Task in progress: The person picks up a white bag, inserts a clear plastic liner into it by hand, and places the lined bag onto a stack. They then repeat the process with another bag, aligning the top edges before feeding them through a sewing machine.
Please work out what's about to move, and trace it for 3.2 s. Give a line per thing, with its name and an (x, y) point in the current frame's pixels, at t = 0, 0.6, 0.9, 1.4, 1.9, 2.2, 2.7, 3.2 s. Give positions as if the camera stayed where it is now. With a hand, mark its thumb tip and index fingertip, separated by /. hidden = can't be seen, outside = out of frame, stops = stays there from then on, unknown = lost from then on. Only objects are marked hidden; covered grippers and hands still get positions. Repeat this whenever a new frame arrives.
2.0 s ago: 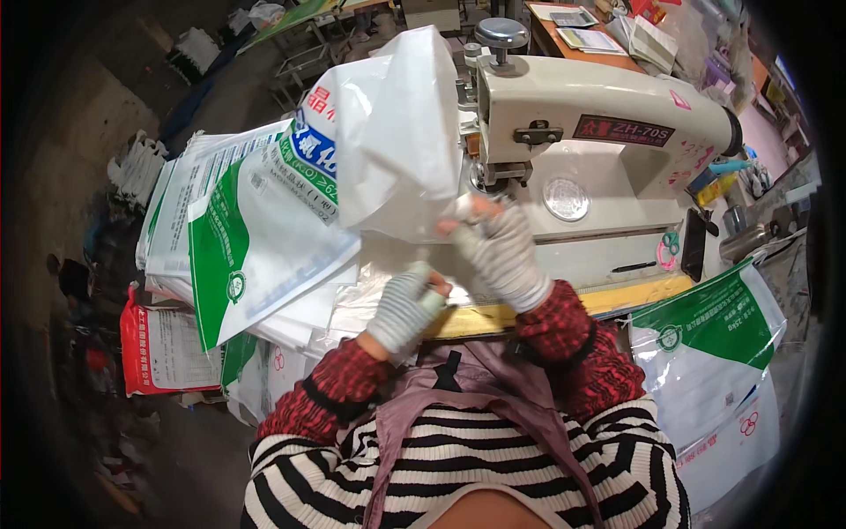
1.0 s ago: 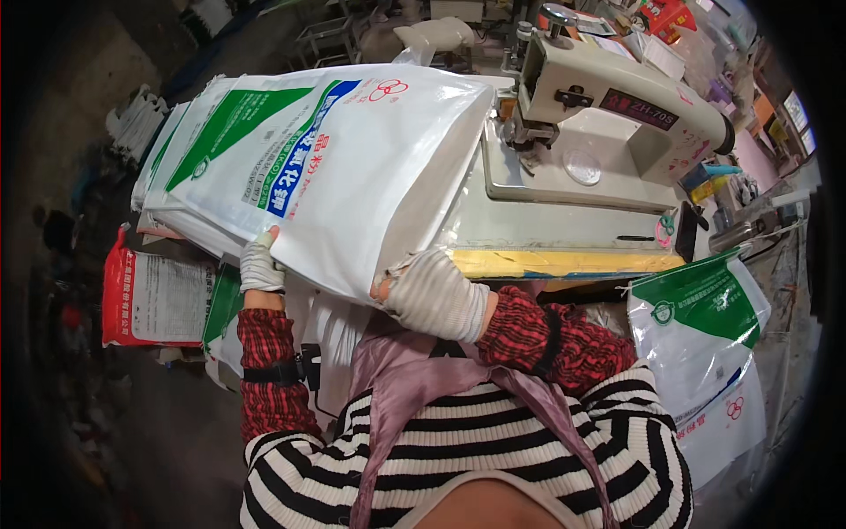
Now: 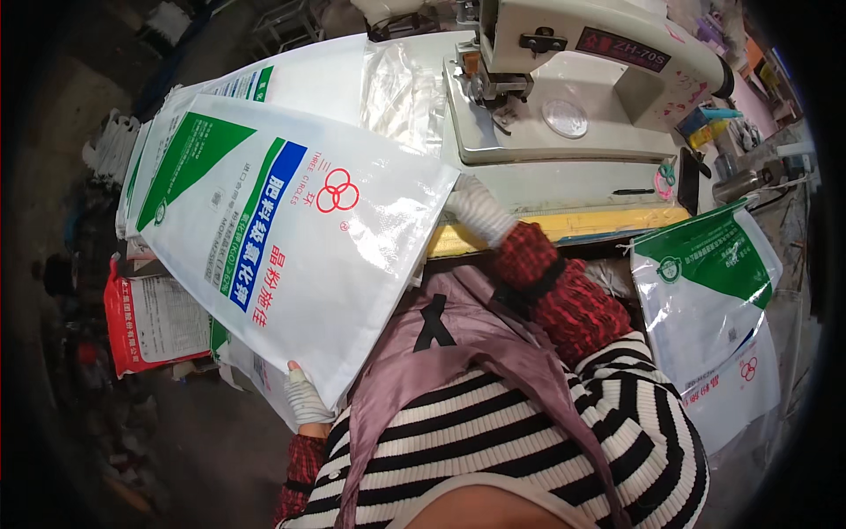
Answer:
white printed bag with green corner: (271, 225) (279, 233) (279, 221) (235, 370) (280, 336) (278, 334) (228, 327) (228, 327)
white printed bag with clear liner: (293, 82) (293, 82) (293, 82) (293, 82) (293, 82) (293, 82) (293, 82) (260, 118)
left hand: (289, 358)/(309, 353) (315, 377)/(325, 370) (297, 375)/(308, 376) (311, 459)/(312, 461) (337, 422)/(329, 426) (320, 408)/(314, 418) (358, 136)/(342, 112) (365, 113)/(366, 123)
right hand: (437, 186)/(422, 180) (430, 193)/(435, 187) (441, 221)/(456, 202) (296, 341)/(298, 327) (351, 282)/(353, 281) (338, 298)/(338, 297) (391, 315)/(383, 307) (412, 132)/(409, 133)

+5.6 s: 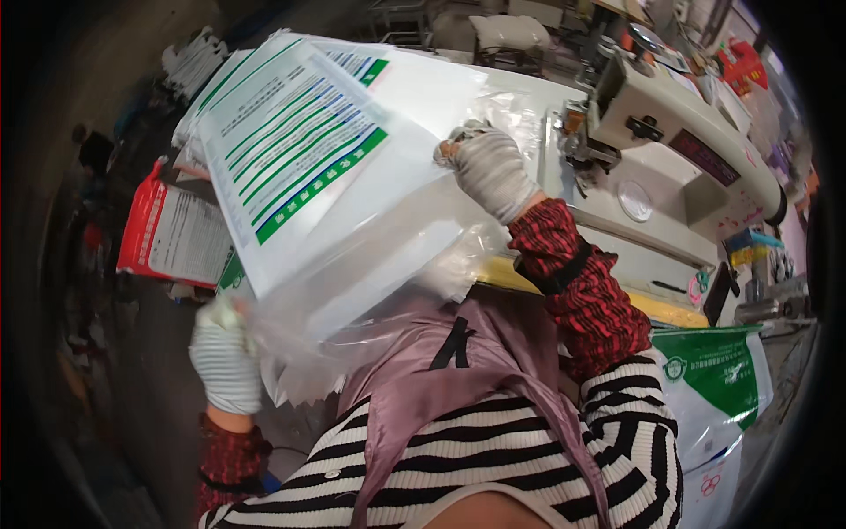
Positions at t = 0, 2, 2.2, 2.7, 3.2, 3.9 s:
white printed bag with clear liner: (324, 185) (466, 194) (401, 173) (423, 106) (427, 129) (423, 136)
left hand: (242, 321)/(239, 307) (496, 53)/(487, 47) (544, 137)/(531, 136) (511, 126)/(508, 123) (514, 223)/(511, 205) (542, 316)/(537, 310)
right hand: (455, 157)/(451, 157) (510, 317)/(508, 289) (533, 346)/(543, 315) (552, 261)/(552, 229) (541, 216)/(554, 179) (549, 216)/(547, 211)

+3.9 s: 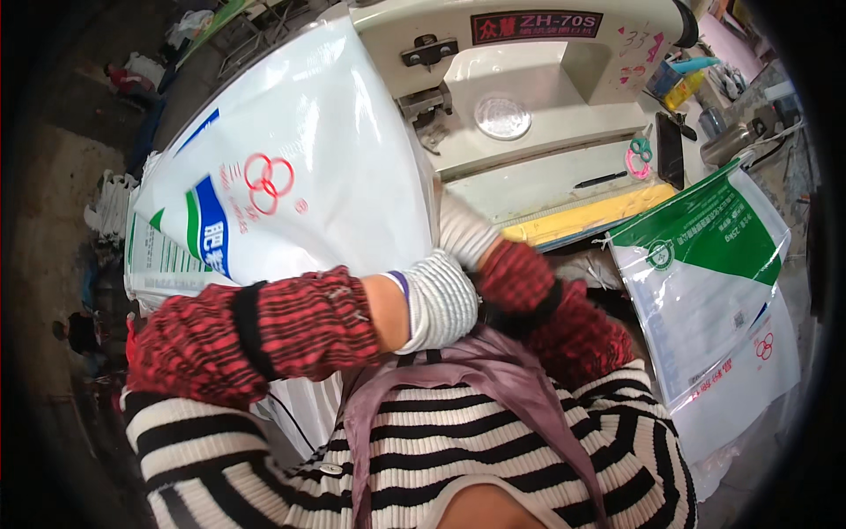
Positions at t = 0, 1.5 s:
white printed bag with clear liner: (271, 198) (336, 226)
left hand: (445, 305)/(440, 299) (379, 215)/(383, 199)
right hand: (420, 192)/(425, 182) (411, 238)/(419, 185)

